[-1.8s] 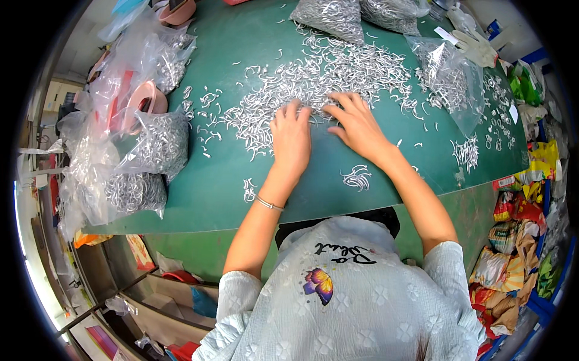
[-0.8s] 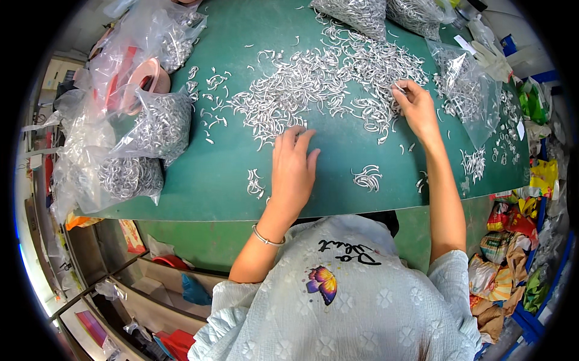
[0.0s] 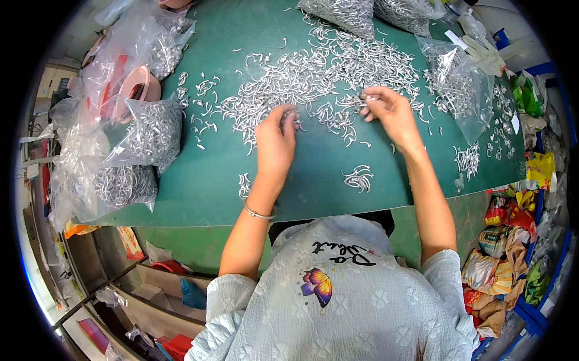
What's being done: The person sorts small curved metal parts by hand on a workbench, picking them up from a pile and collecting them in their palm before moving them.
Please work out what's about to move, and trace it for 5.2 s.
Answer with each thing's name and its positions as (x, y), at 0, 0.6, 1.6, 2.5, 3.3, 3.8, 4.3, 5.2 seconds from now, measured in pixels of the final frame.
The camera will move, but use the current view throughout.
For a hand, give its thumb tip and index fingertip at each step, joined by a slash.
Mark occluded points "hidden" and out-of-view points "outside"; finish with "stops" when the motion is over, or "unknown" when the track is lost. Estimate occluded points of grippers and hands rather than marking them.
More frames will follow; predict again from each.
left hand: (293, 117)/(294, 107) (319, 126)/(319, 107) (302, 161)/(301, 156) (300, 162)/(298, 157) (266, 183)/(261, 176) (261, 188)/(253, 177) (259, 182)/(259, 172) (359, 198)/(360, 174)
right hand: (366, 101)/(363, 93) (373, 124)/(375, 122) (322, 170)/(323, 165) (349, 151)/(348, 147) (321, 164)/(323, 162) (347, 164)/(343, 160) (401, 161)/(398, 156) (401, 159)/(401, 146)

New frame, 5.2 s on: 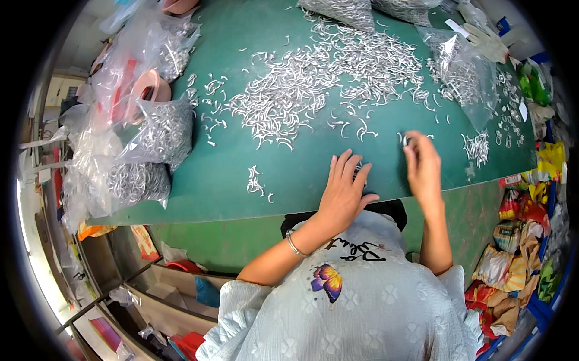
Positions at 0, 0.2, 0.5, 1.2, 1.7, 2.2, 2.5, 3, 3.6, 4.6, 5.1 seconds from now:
small bunch of long curved metal parts: (359, 171) (351, 165) (341, 165) (317, 167) (299, 168) stops
left hand: (369, 189)/(368, 164) (360, 177)/(362, 168) (334, 174)/(340, 169) (318, 168)/(320, 156) (352, 143)/(353, 129) (307, 98)/(309, 84) (319, 124)/(321, 105) (304, 115)/(305, 101) (327, 155)/(326, 144) (328, 158)/(332, 151) (357, 165)/(355, 149)
right hand: (409, 148)/(408, 135) (463, 144)/(466, 135) (430, 132)/(438, 114) (388, 107)/(383, 102) (379, 136)/(378, 122) (374, 112)/(372, 103) (394, 109)/(396, 103) (362, 106)/(362, 98) (369, 153)/(373, 147) (378, 155)/(381, 148) (385, 150)/(388, 143)

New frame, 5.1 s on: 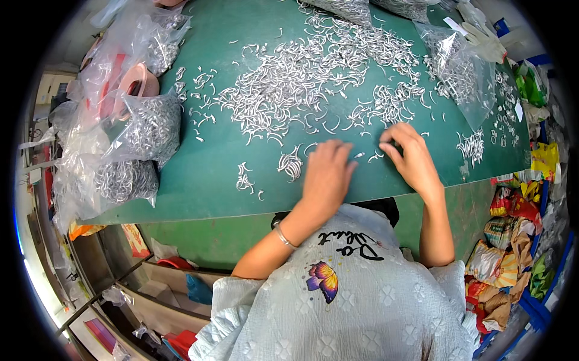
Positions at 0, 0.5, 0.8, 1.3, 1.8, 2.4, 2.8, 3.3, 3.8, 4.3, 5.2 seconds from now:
small cluster of short curved metal parts: hidden hidden hidden (382, 156) (368, 163) (362, 169) (360, 169) stops
left hand: (351, 162)/(349, 145) (354, 165)/(353, 157) (341, 164)/(347, 153) (361, 155)/(370, 148) (351, 167)/(366, 147) (360, 178)/(364, 160) (370, 176)/(375, 159) (370, 176)/(375, 164) (352, 129)/(357, 111) (351, 129)/(356, 114) (344, 161)/(352, 148)
right hand: (380, 147)/(383, 140) (383, 142)/(385, 135) (384, 139)/(387, 132) (388, 162)/(392, 154) (375, 162)/(374, 149) (393, 155)/(396, 150) (397, 140)/(404, 137) (378, 133)/(385, 113) (411, 85)/(414, 75) (375, 105)/(378, 100) (390, 163)/(393, 149)

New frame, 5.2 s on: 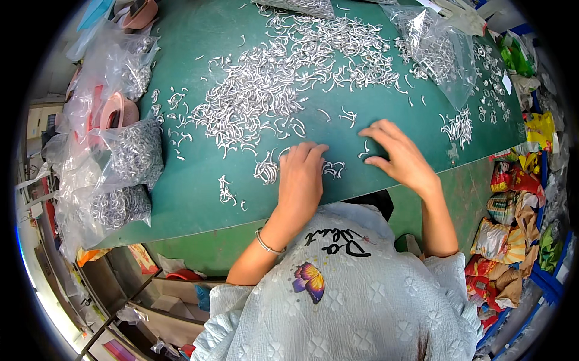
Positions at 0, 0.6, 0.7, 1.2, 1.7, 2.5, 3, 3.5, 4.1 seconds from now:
handful of small curved metal parts: hidden hidden (340, 211) hidden hidden (378, 165) (378, 160) (385, 189) hidden
left hand: (320, 161)/(326, 147) (350, 196)/(368, 199) (336, 189)/(357, 195) (308, 214)/(325, 204) (379, 178)/(396, 183) (380, 144)/(393, 147) (383, 136)/(396, 143) (394, 172)/(407, 176) (387, 188)/(398, 177)
right hand: (369, 156)/(369, 141) (361, 183)/(360, 176) (348, 202)/(345, 196) (411, 155)/(408, 148) (379, 193)/(379, 178) (406, 129)/(411, 126) (374, 100)/(378, 75) (395, 86)/(385, 86) (391, 114)/(393, 109)

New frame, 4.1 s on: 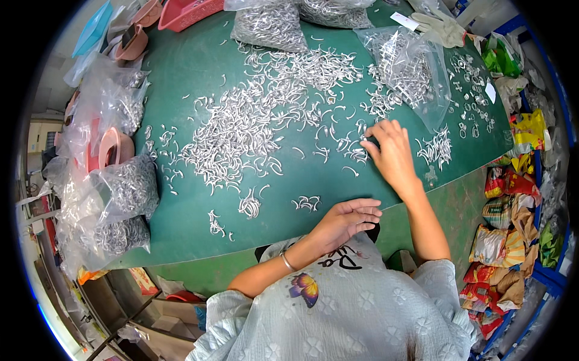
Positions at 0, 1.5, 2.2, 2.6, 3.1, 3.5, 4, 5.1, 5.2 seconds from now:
handful of small curved metal parts: hidden (344, 204) (343, 202) (334, 200) (345, 216) (349, 198) (335, 192) (321, 187) (321, 187)
left hand: (365, 215)/(377, 203) (356, 203)/(364, 188) (338, 182)/(357, 183) (324, 178)/(346, 178) (350, 193)/(362, 189) (346, 182)/(359, 176) (336, 172)/(351, 181) (319, 166)/(332, 160) (319, 166)/(333, 160)
right hand: (367, 143)/(369, 138) (372, 152)/(372, 149) (345, 146)/(347, 139) (374, 153)/(378, 147) (378, 149)/(381, 140) (363, 187)/(366, 181) (357, 134)/(359, 127) (336, 131)/(340, 128) (334, 131)/(338, 128)

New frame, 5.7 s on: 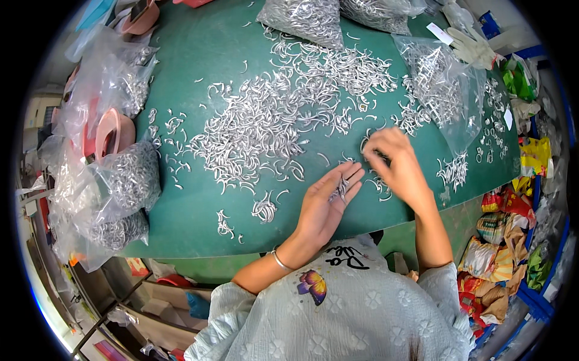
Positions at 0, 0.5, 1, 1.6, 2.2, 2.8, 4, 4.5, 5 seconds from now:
handful of small curved metal parts: (340, 189) (331, 182) (339, 189) (306, 206) (306, 251) (306, 220) (373, 112) hidden hidden
left hand: (337, 170)/(351, 163) (330, 158)/(346, 157) (338, 171)/(350, 166) (306, 180)/(323, 176) (303, 229)/(320, 239) (292, 208)/(317, 194) (326, 225)/(342, 207) (325, 224)/(338, 210) (325, 228)/(346, 228)
right hand: (367, 155)/(367, 151) (353, 147)/(354, 141) (328, 113)/(324, 89) (379, 141)/(378, 129) (326, 226)/(323, 195) (346, 196)/(322, 181) (379, 87)/(363, 85) outside (328, 223)/(317, 205)

